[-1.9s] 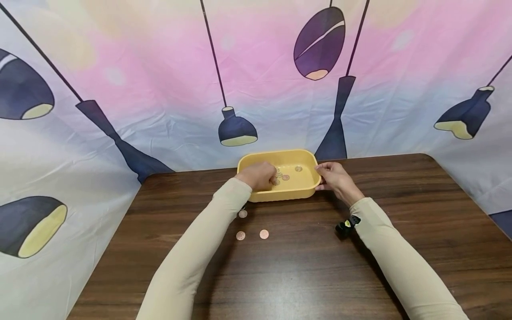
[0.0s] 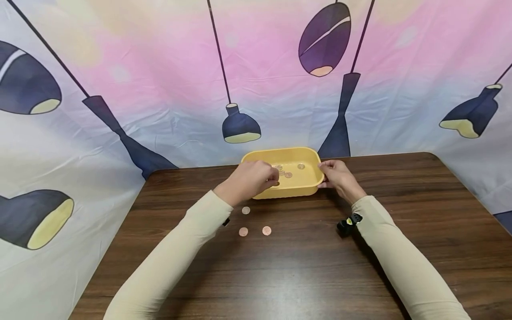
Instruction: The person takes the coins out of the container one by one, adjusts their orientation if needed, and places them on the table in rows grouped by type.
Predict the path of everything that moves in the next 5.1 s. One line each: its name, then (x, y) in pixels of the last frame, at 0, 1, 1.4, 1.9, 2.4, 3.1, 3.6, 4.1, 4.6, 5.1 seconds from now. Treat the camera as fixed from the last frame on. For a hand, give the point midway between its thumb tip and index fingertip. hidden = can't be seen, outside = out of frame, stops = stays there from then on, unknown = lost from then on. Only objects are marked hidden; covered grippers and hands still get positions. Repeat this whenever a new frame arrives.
left hand: (269, 185) (252, 209) (253, 211) (253, 210) (246, 191) (233, 169) (236, 173) stops
right hand: (313, 166) (313, 166) (312, 166) (313, 166) (313, 167) (312, 166) (313, 165) (298, 161) (293, 166) (294, 170)

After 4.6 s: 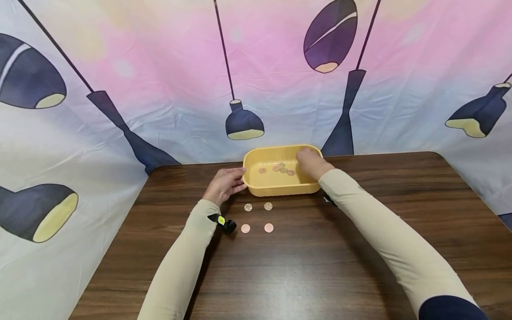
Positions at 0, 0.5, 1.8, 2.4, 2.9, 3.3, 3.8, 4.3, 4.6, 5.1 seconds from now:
gold coin: hidden hidden hidden hidden hidden (294, 168) (291, 200) stops
right hand: (296, 164) (296, 168) (294, 172) (290, 178) (293, 166) (289, 166) (291, 200) (294, 207) (291, 205) (290, 208)

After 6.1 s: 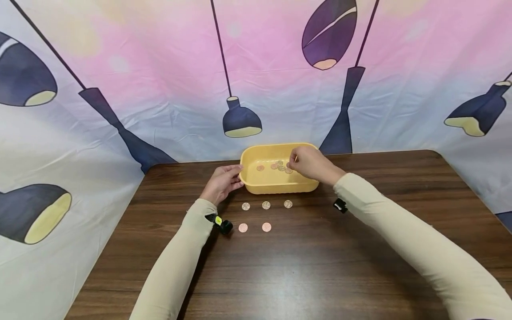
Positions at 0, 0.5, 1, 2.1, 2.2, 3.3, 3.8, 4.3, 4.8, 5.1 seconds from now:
copper coin: (289, 171) (289, 170) (288, 170) (289, 169) (290, 169) (292, 225) stops
right hand: (284, 166) (284, 174) (284, 173) (285, 168) (287, 168) (287, 221) (286, 223) (286, 224) (285, 208) (286, 178)

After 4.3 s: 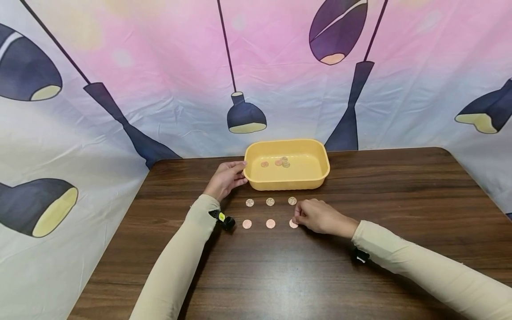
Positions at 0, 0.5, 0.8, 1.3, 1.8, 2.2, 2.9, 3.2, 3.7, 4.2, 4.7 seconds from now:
gold coin: (286, 164) (286, 164) (286, 164) (286, 164) (284, 165) (283, 165) (291, 164) (294, 160) (308, 175) (318, 199) (316, 199)
right hand: (291, 222) (290, 205) (291, 175) (280, 160) (280, 166) (278, 166) (287, 166) (286, 164) (307, 172) (316, 197) (314, 199)

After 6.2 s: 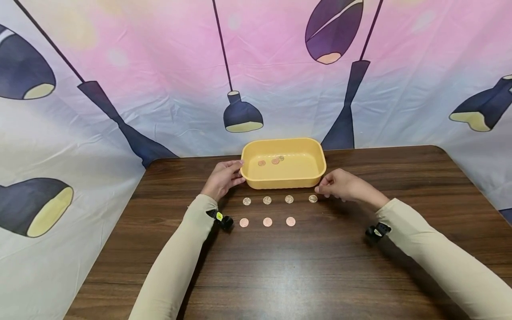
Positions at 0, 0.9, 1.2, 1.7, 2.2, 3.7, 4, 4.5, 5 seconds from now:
copper coin: (275, 162) (275, 162) (275, 162) (274, 161) (274, 160) (312, 205) (319, 219) stops
right hand: (314, 194) (280, 153) (268, 161) (268, 161) (266, 161) (309, 203) (318, 217) (315, 220) (315, 220)

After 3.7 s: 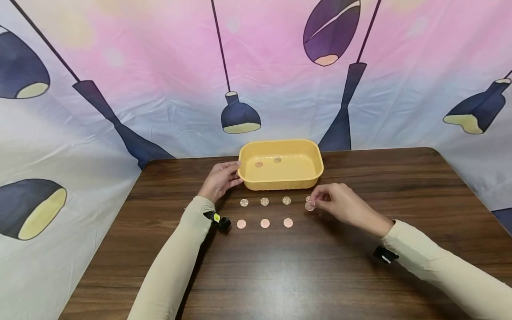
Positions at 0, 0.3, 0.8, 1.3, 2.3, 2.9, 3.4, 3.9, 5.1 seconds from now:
copper coin: (310, 206) (316, 220) stops
right hand: (307, 204) (316, 218) (313, 221) (313, 221) (312, 218) (293, 174) (275, 159) (274, 163) (276, 166)

